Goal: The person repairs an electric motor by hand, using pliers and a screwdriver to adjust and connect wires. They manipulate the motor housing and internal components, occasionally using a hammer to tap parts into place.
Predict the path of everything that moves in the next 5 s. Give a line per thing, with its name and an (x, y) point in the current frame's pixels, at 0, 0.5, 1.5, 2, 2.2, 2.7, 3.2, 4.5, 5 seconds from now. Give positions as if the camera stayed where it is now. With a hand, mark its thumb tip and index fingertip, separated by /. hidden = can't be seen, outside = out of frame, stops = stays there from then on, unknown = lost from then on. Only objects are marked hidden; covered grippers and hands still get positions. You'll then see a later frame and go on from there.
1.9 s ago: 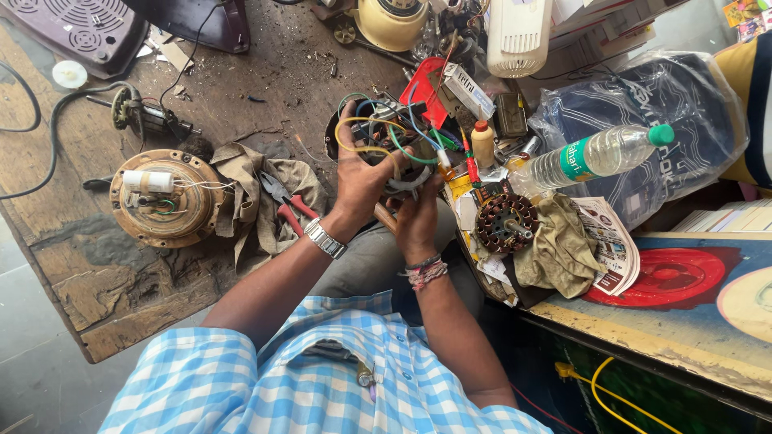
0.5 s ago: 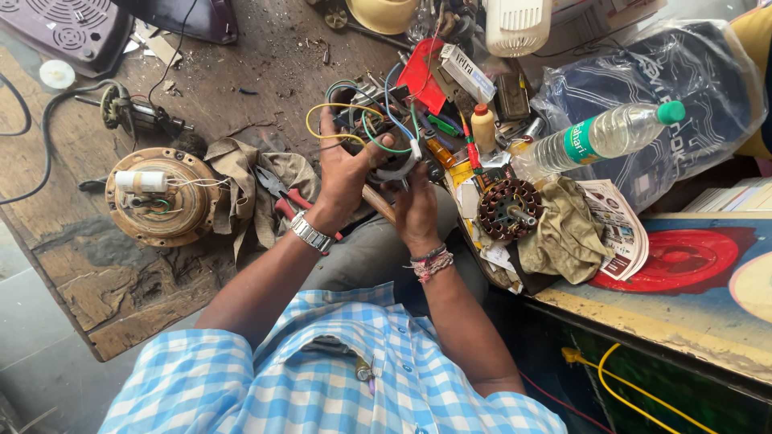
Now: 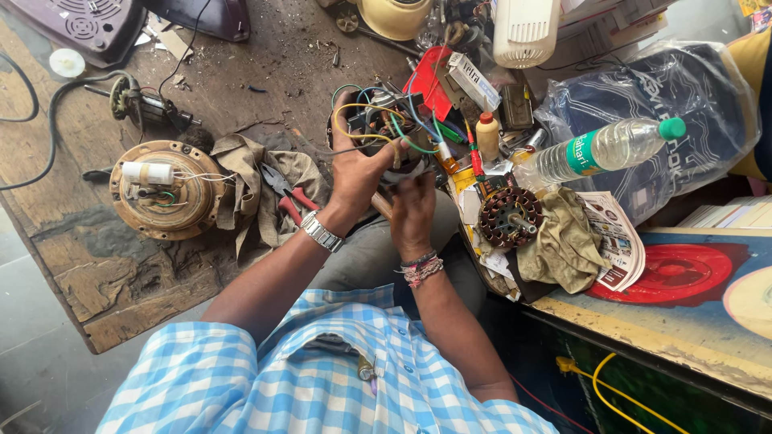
electric motor with colored wires: (379, 130) (383, 129) (376, 130) (367, 124) (363, 103) (368, 100) (364, 113) stops
hammer with wooden handle: (381, 205) (381, 205) (381, 205) (381, 205) (381, 205) (380, 195) (416, 204) (471, 169) (471, 169)
left hand: (403, 143)/(352, 91) (407, 136)/(357, 93) (396, 150)/(358, 89) (385, 147)/(335, 76) (383, 116)/(315, 40) (389, 126)/(330, 56) (377, 149)/(317, 86) (351, 144)/(305, 101) (323, 82)/(318, 77)
right hand: (421, 182)/(405, 161) (418, 178)/(406, 160) (406, 182)/(400, 164) (438, 166)/(455, 154) (424, 174)/(444, 157) (384, 207)/(392, 188) (421, 230)/(422, 207) (443, 220)/(470, 210) (405, 162)/(424, 145)

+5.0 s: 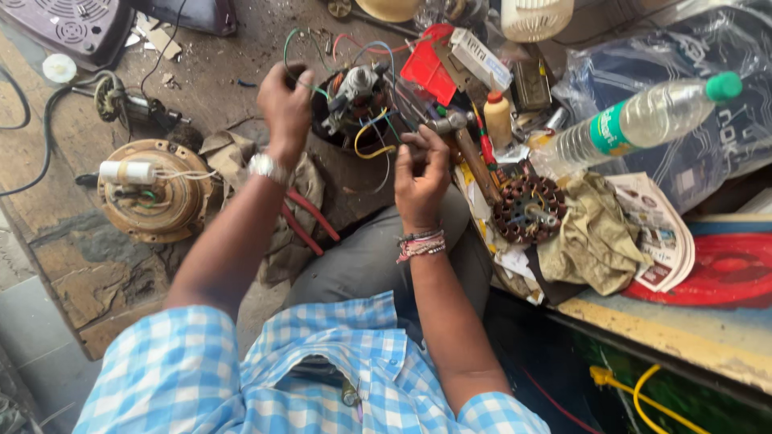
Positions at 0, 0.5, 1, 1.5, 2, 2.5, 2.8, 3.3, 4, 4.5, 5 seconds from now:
electric motor with colored wires: (353, 102) (353, 102) (353, 102) (353, 102) (353, 102) (355, 104) (359, 90) (372, 89) (370, 88) (363, 95) (363, 95)
small brass motor brush part: hidden hidden hidden (336, 201) (363, 177) (396, 199) (446, 110) (426, 120) (430, 113) (428, 115) (421, 119)
left hand: (312, 70)/(307, 66) (328, 45)/(316, 41) (298, 31)/(296, 27) (324, 195)/(316, 191) (332, 147)/(312, 136) (341, 138)/(318, 111) (322, 84)/(322, 52) (373, 120)/(359, 57) (361, 110)/(380, 102) (435, 25)/(435, 27) outside/(332, 4)
right hand: (403, 152)/(423, 131) (413, 140)/(439, 119) (434, 140)/(478, 123) (341, 214)/(351, 200) (361, 175)/(367, 172) (388, 197)/(391, 194) (435, 100)/(442, 97) (411, 113)/(417, 106) (417, 109)/(423, 102) (415, 108)/(420, 102) (404, 115)/(411, 106)

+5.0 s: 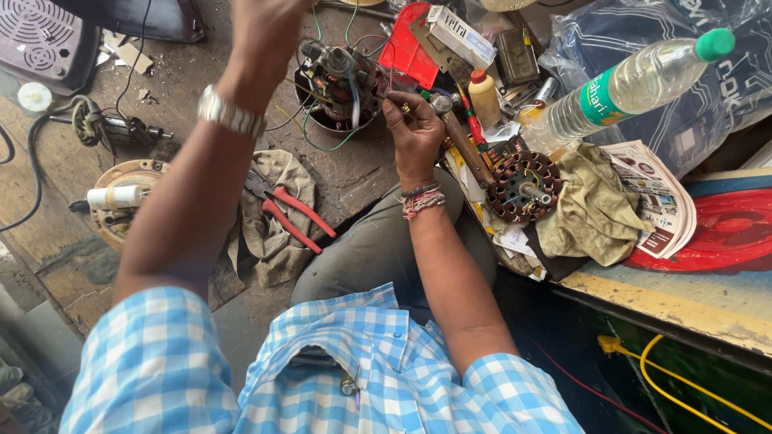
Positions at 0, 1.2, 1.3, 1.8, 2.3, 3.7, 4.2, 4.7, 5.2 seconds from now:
electric motor with colored wires: (338, 87) (354, 85) (353, 84) (350, 92) (349, 92) (354, 89) stops
small brass motor brush part: (404, 107) (402, 101) (402, 102) (379, 96) (381, 103) (380, 93) hidden hidden hidden
left hand: outside (358, 98)/(341, 36) (356, 96)/(343, 40) (350, 101)/(351, 46) (349, 100)/(351, 47) (368, 104)/(350, 39) (371, 101)/(349, 37) stops
right hand: (386, 105)/(392, 95) (384, 99)/(389, 89) (384, 99)/(388, 90) (374, 103)/(383, 98) (364, 115)/(393, 81) (386, 106)/(392, 90) (383, 97)/(382, 78) (383, 91)/(385, 59) (378, 101)/(380, 82)

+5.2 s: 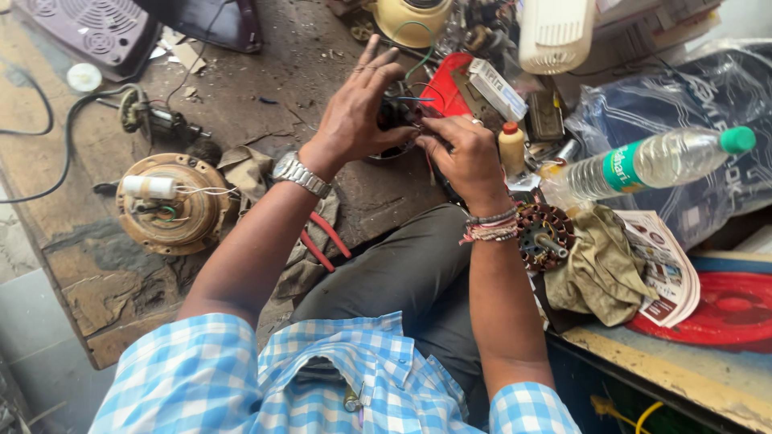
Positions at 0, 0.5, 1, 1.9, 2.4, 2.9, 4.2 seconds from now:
left hand: (411, 131)/(399, 71) (411, 134)/(400, 75) (411, 135)/(402, 77) (407, 134)/(403, 79) (403, 136)/(404, 81) (396, 136)/(403, 83) (403, 137)/(403, 86)

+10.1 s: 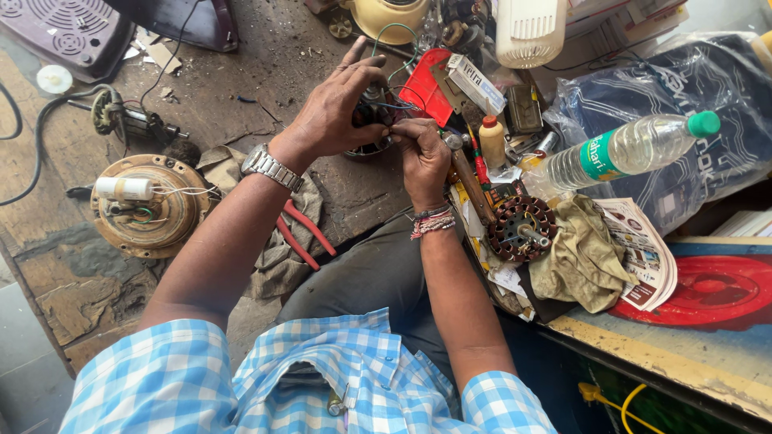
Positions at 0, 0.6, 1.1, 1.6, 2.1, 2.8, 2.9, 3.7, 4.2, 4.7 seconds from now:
electric motor with colored wires: (370, 116) (371, 116) (372, 116) (362, 113) (359, 112) (361, 110) stops
left hand: (380, 129)/(381, 82) (378, 131)/(384, 81) (376, 132)/(387, 80) (356, 107)/(360, 45) (353, 162)/(345, 138) (360, 145)/(355, 144) (361, 144)/(356, 144) (373, 141)/(363, 146) (376, 142)/(365, 147) (375, 142)/(366, 138)

